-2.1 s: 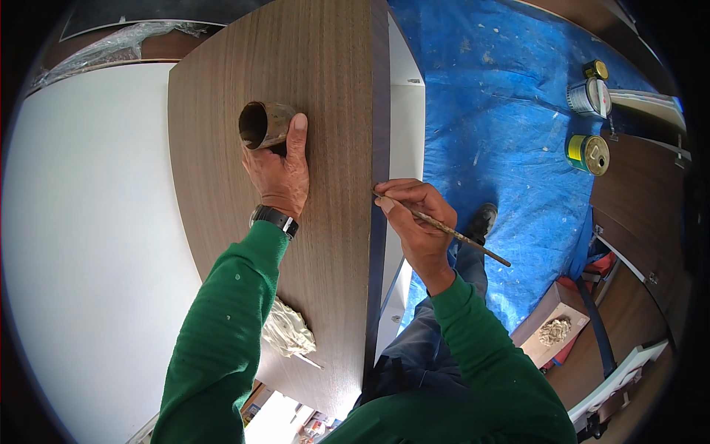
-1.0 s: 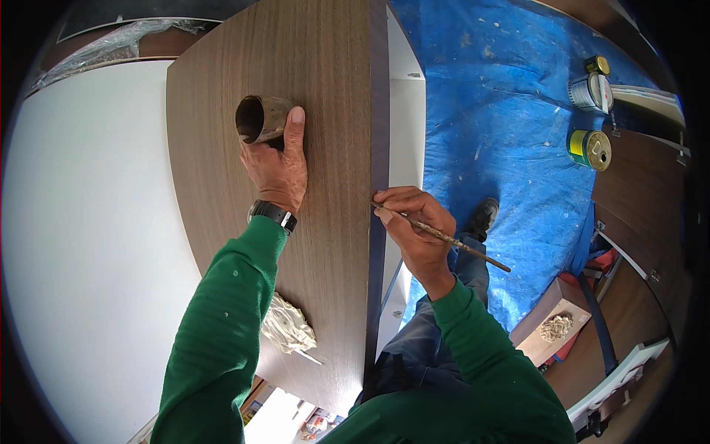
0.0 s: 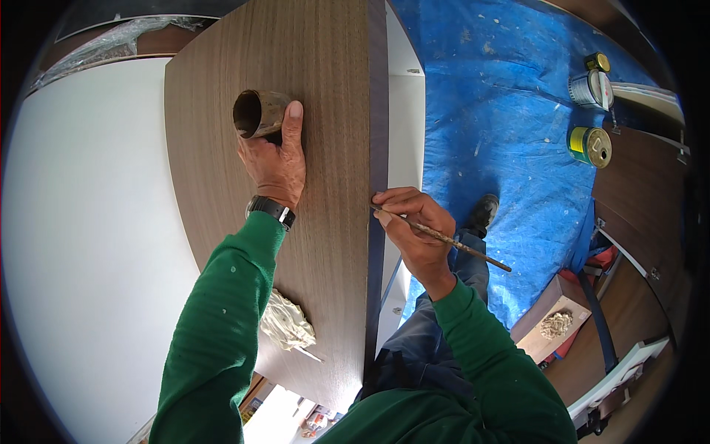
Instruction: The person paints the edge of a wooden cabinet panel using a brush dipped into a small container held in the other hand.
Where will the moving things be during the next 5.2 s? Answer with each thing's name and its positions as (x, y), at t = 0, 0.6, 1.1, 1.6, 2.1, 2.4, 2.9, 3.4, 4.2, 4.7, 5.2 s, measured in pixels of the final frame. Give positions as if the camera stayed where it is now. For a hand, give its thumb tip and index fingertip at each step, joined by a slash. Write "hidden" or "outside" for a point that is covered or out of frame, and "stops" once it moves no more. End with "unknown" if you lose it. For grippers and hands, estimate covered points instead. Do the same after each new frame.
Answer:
thin paintbrush: (442, 236) (440, 241) (441, 241) (439, 248) (439, 254) (437, 254) (439, 256) (439, 257) (436, 261) (438, 264) (454, 263)
right hand: (382, 216)/(387, 212) (384, 220)/(388, 215) (380, 220)/(385, 216) (380, 228)/(385, 224) (381, 235)/(385, 231) (381, 234)/(387, 229) (382, 238)/(386, 233) (383, 237)/(387, 234) (380, 238)/(386, 235) (379, 244)/(386, 239) (397, 248)/(402, 244)

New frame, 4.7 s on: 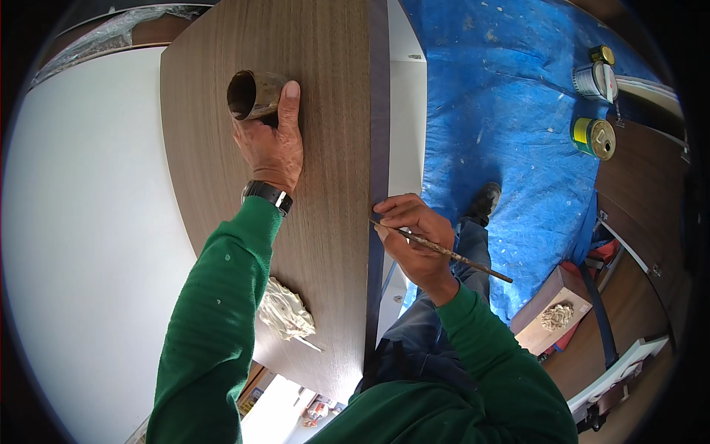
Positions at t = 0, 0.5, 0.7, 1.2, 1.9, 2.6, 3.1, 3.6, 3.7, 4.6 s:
small paint-stained metal can: (254, 94) (258, 96) (258, 93) (299, 176) (434, 413) outside outside (299, 283) (288, 232) (261, 146)
thin paintbrush: (442, 251) (459, 251) (474, 268) (519, 368) outside outside outside outside (462, 432) (444, 256)
left hand: (300, 87)/(263, 84) (300, 86)/(265, 83) (297, 86)/(263, 82) (332, 187)/(301, 158) (449, 401)/(437, 419) outside (448, 433)/outside (341, 300)/(306, 264) (328, 249)/(296, 213) (302, 144)/(261, 130)
right hand: (381, 230)/(388, 225) (399, 235)/(405, 230) (421, 246)/(426, 240) (480, 347)/(482, 342) outside outside outside outside/(440, 442) (437, 420)/(444, 412) (394, 224)/(398, 218)

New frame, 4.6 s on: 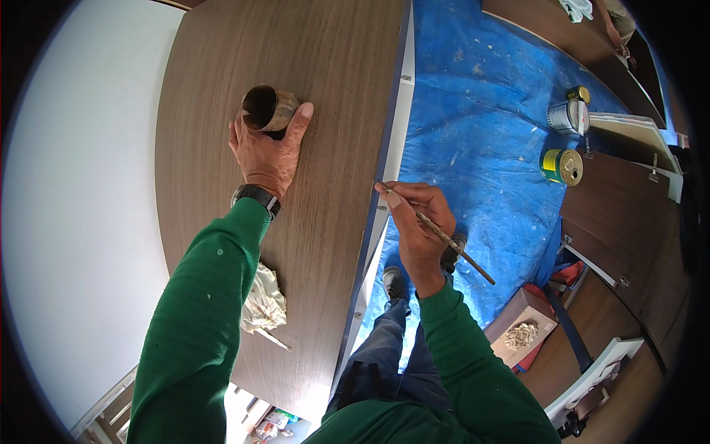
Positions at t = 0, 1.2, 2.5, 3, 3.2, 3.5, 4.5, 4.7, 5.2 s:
thin paintbrush: (438, 231) (434, 236) (426, 258) (429, 261) (430, 248) (430, 233) (430, 238) (430, 242) (427, 251)
right hand: (391, 197)/(397, 192) (386, 202)/(390, 198) (378, 228)/(383, 223) (379, 233)/(384, 228) (386, 215)/(391, 210) (386, 197)/(392, 190) (383, 203)/(386, 198) (382, 208)/(384, 203) (380, 219)/(383, 213)

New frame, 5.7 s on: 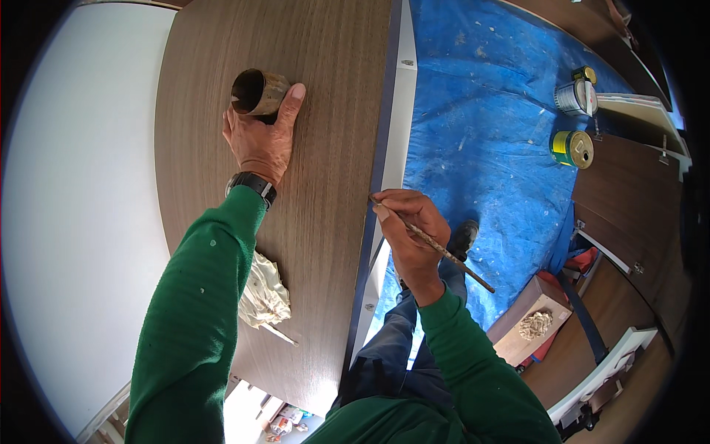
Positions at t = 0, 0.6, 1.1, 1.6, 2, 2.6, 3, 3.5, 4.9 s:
thin paintbrush: (433, 243) (431, 251) (429, 256) (428, 261) (427, 264) (426, 271) (424, 275) stops
right hand: (381, 211)/(385, 205) (379, 219)/(384, 215) (378, 225)/(383, 221) (378, 233)/(381, 228) (376, 236)/(380, 230) (375, 245)/(378, 240) (374, 250)/(378, 245) stops

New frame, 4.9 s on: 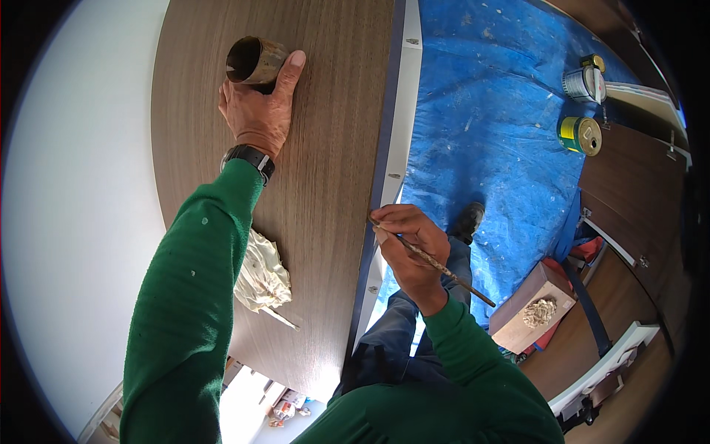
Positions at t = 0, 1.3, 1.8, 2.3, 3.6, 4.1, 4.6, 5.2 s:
small paint-stained metal can: (255, 61) (256, 59) (255, 60) (255, 58) (254, 55) (261, 59) (249, 105) (344, 383)
thin paintbrush: (432, 261) (429, 270) (427, 276) (425, 282) (428, 279) (454, 297) (495, 393) outside
left hand: (304, 62)/(249, 60) (306, 62)/(251, 58) (306, 62)/(257, 59) (306, 60)/(258, 53) (305, 59)/(258, 54) (311, 59)/(260, 54) (287, 107)/(281, 99) (369, 393)/(347, 369)
right hand: (378, 232)/(385, 227) (378, 243)/(382, 238) (377, 250)/(381, 247) (373, 258)/(380, 252) (377, 253)/(381, 249) (408, 272)/(416, 268) (472, 370)/(481, 365) outside/(450, 442)

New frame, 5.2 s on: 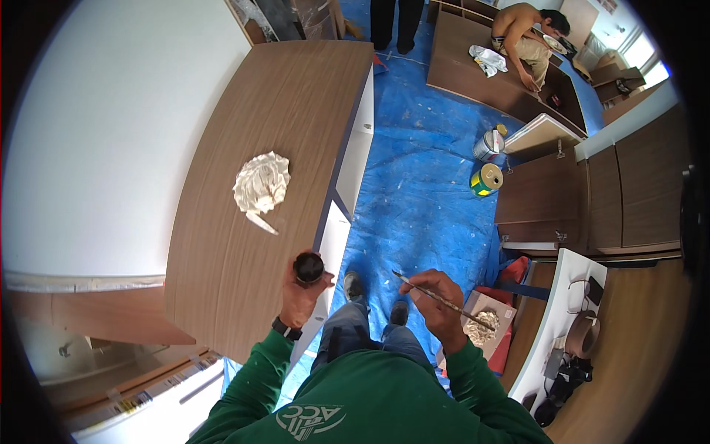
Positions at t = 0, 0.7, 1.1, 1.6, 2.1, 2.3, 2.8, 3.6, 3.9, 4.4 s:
small paint-stained metal can: (308, 269) (371, 355) (380, 374) (315, 412) (283, 402) (275, 393) (267, 315) (284, 145) (286, 138) (285, 139)
thin paintbrush: (444, 301) (481, 374) (479, 421) outside outside outside (365, 428) (397, 228) (374, 197) (366, 190)
left hand: (329, 280)/(312, 252) (394, 360)/(372, 335) (391, 374)/(378, 359) (329, 404)/(306, 407) (302, 398)/(267, 392) (284, 385)/(258, 384) (287, 327)/(262, 299) (303, 151)/(286, 146) (307, 142)/(278, 134) (308, 142)/(282, 129)
right hand: (411, 293)/(412, 284) (452, 379)/(456, 374) (449, 425)/(455, 420) outside (303, 437)/(303, 435) (292, 433)/(292, 431) (340, 416)/(340, 407) (365, 217)/(368, 211) (348, 184)/(352, 180) (342, 176)/(345, 173)

